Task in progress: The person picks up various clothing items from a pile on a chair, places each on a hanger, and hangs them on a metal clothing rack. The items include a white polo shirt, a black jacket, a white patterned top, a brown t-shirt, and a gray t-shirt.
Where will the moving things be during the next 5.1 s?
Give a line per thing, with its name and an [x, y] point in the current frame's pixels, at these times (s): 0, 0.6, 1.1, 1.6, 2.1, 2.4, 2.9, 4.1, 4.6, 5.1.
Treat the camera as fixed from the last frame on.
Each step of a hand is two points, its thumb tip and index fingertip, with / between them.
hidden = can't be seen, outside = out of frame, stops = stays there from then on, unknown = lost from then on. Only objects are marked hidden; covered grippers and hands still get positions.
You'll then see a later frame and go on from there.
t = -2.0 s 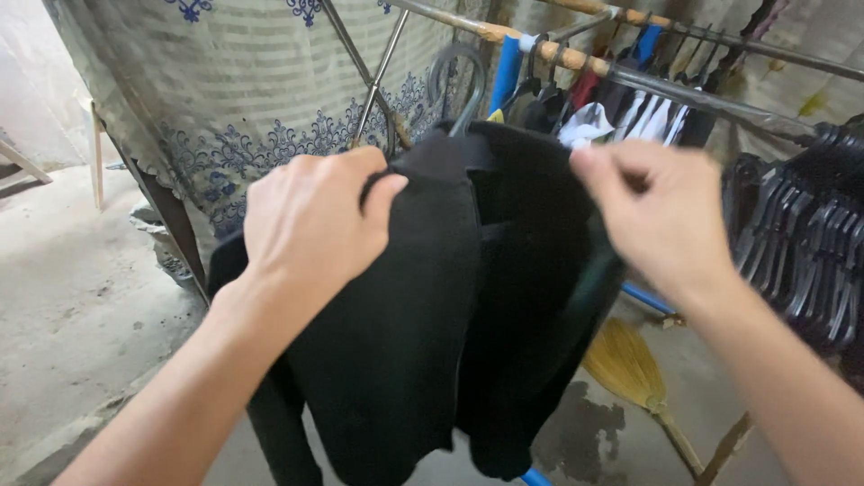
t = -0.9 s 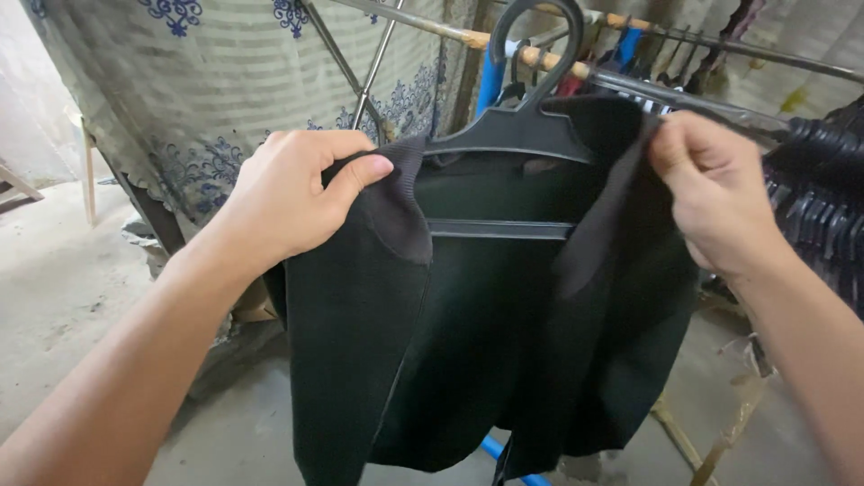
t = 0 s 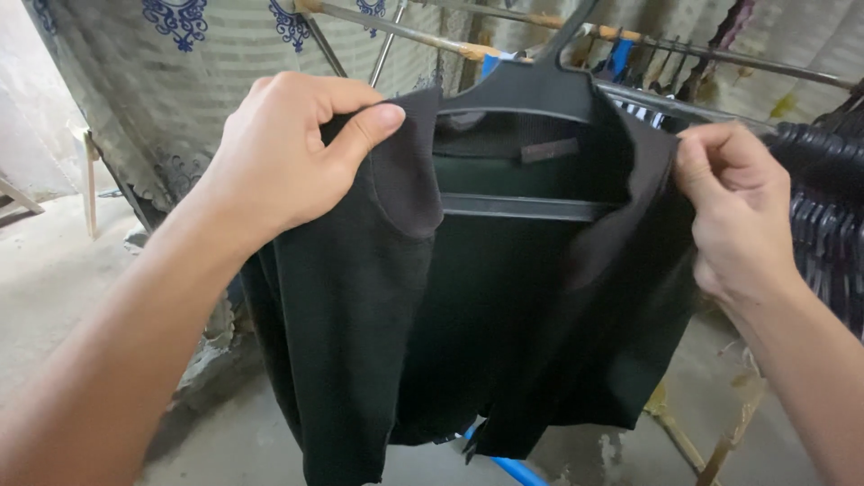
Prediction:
black jacket: [466, 283] [485, 299] [485, 314] [497, 301] [562, 364] [660, 425] [755, 418] [577, 263] [572, 244] [581, 244]
black plastic hanger: [524, 101] [532, 127] [523, 144] [527, 135] [590, 216] [670, 279] [747, 282] [630, 122] [607, 127] [610, 130]
left hand: [388, 111]/[355, 153] [404, 111]/[373, 156] [400, 171]/[413, 152] [403, 148]/[410, 160] [474, 204]/[484, 203] [497, 204]/[502, 211] [544, 205]/[551, 213] [570, 140]/[569, 137] [580, 151]/[576, 159] [580, 164]/[579, 164]
right hand: [680, 140]/[681, 151] [614, 202]/[597, 197] [619, 188]/[618, 194] [655, 136]/[612, 153] [673, 242]/[637, 259] [759, 312]/[706, 317] [815, 327]/[772, 317] [616, 155]/[617, 148] [589, 158]/[595, 152] [603, 165]/[608, 162]

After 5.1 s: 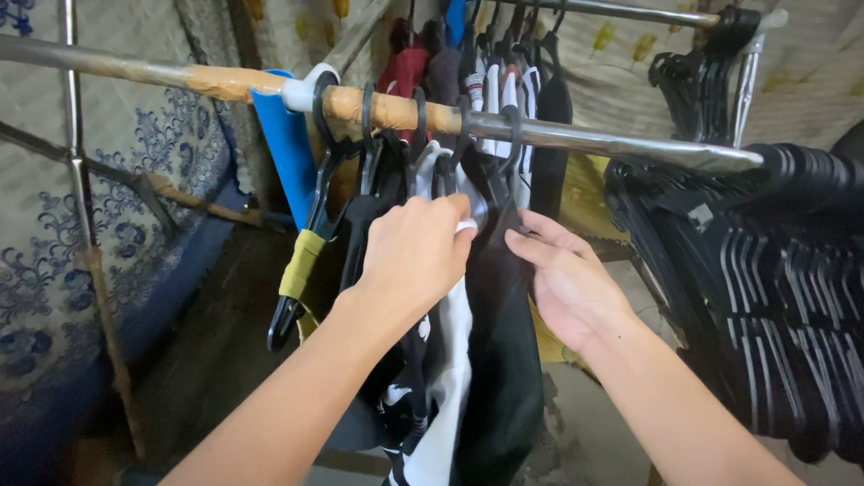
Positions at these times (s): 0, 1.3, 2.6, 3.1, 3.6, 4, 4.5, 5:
black jacket: [499, 351] [427, 463] stops
black plastic hanger: [502, 186] [468, 174] stops
left hand: [463, 235]/[459, 224] [491, 319]/[472, 278] outside outside outside outside outside outside
right hand: [501, 236]/[502, 209] [632, 326]/[610, 289] outside unknown

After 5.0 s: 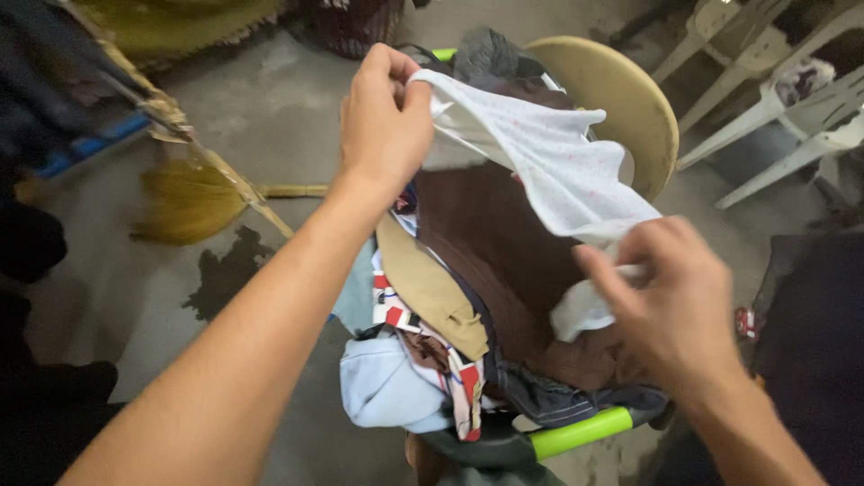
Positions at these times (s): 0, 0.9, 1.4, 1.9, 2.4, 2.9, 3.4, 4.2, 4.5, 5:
white patterned top: [547, 169] [193, 333] outside outside outside outside outside hidden hidden hidden
right hand: [585, 252]/[622, 277] [570, 162]/[539, 124] outside unknown

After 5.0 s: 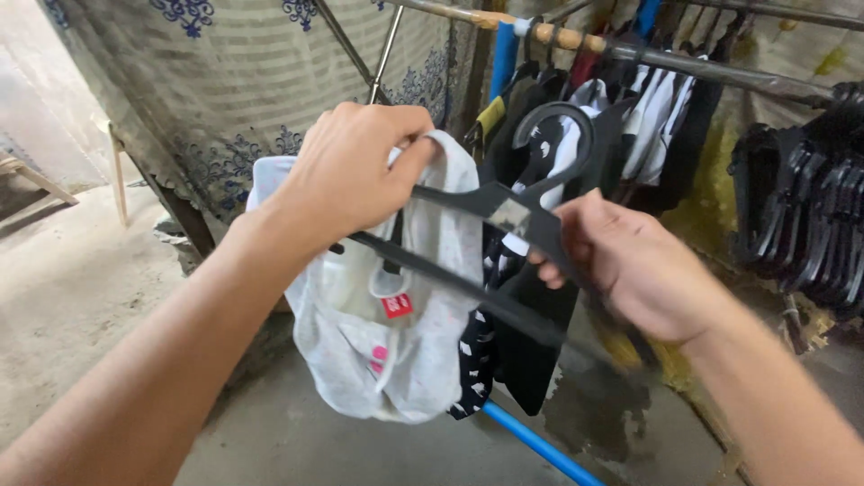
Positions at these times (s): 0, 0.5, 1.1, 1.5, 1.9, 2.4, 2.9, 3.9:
white patterned top: [385, 304] [386, 318] [409, 318] [416, 299] [418, 336] [444, 308] [491, 303] [512, 330]
black plastic hanger with sticker: [499, 236] [502, 280] [447, 252] [412, 175] [459, 210] [477, 156] [541, 135] [579, 148]
left hand: [422, 143]/[417, 166] [437, 183]/[407, 203] [404, 229]/[345, 232] [358, 173]/[306, 183] [426, 211]/[375, 197] [413, 161]/[358, 179] [354, 154]/[365, 161] [414, 154]/[405, 181]
right hand: [586, 196]/[542, 233] [439, 206]/[441, 175] [583, 214]/[567, 208] [621, 247]/[620, 243] [602, 208]/[593, 205] [633, 194]/[612, 195] [710, 170]/[693, 167] [703, 191]/[698, 199]

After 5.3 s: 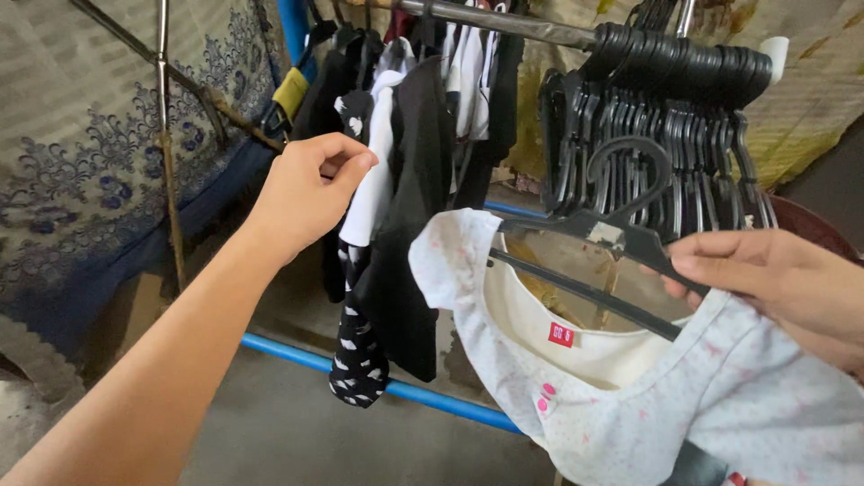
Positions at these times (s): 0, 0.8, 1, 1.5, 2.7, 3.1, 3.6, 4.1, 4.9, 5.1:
white patterned top: [607, 385] [532, 246] [516, 218] [492, 180] [484, 182] [455, 182] stops
black plastic hanger with sticker: [603, 247] [551, 111] [522, 86] [479, 59] [473, 60] [447, 63] stops
left hand: [367, 161]/[371, 171] [398, 164]/[410, 171] [411, 145]/[411, 139] [445, 129]/[446, 92] [464, 123]/[454, 99] [420, 77]/[424, 79] [412, 88]/[416, 68] [422, 93]/[422, 54] [447, 129]/[436, 70] [467, 146]/[457, 81]
right hand: [680, 262]/[661, 273] [570, 157]/[556, 152] [544, 132]/[532, 126] [504, 97]/[502, 94] [502, 108]/[498, 110] [527, 115]/[525, 113] [525, 111]/[526, 103] [495, 85]/[503, 68] [543, 108]/[554, 59] [556, 123]/[570, 69]

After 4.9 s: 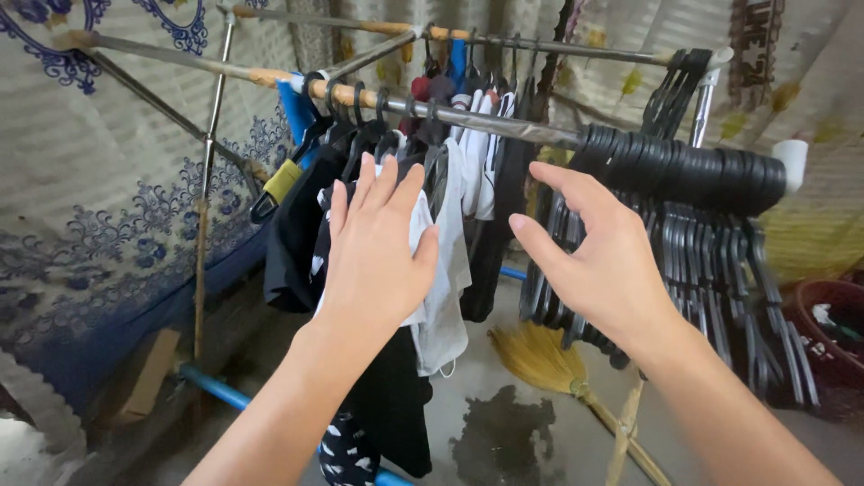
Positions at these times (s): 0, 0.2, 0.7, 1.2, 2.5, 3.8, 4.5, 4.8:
left hand: [426, 229]/[416, 171] [446, 249]/[436, 184] [498, 342]/[501, 269] outside outside outside [654, 402]/[652, 415] [540, 380]/[544, 378]
right hand: [519, 219]/[532, 166] [532, 239]/[548, 180] [566, 366]/[600, 290] outside outside outside outside outside

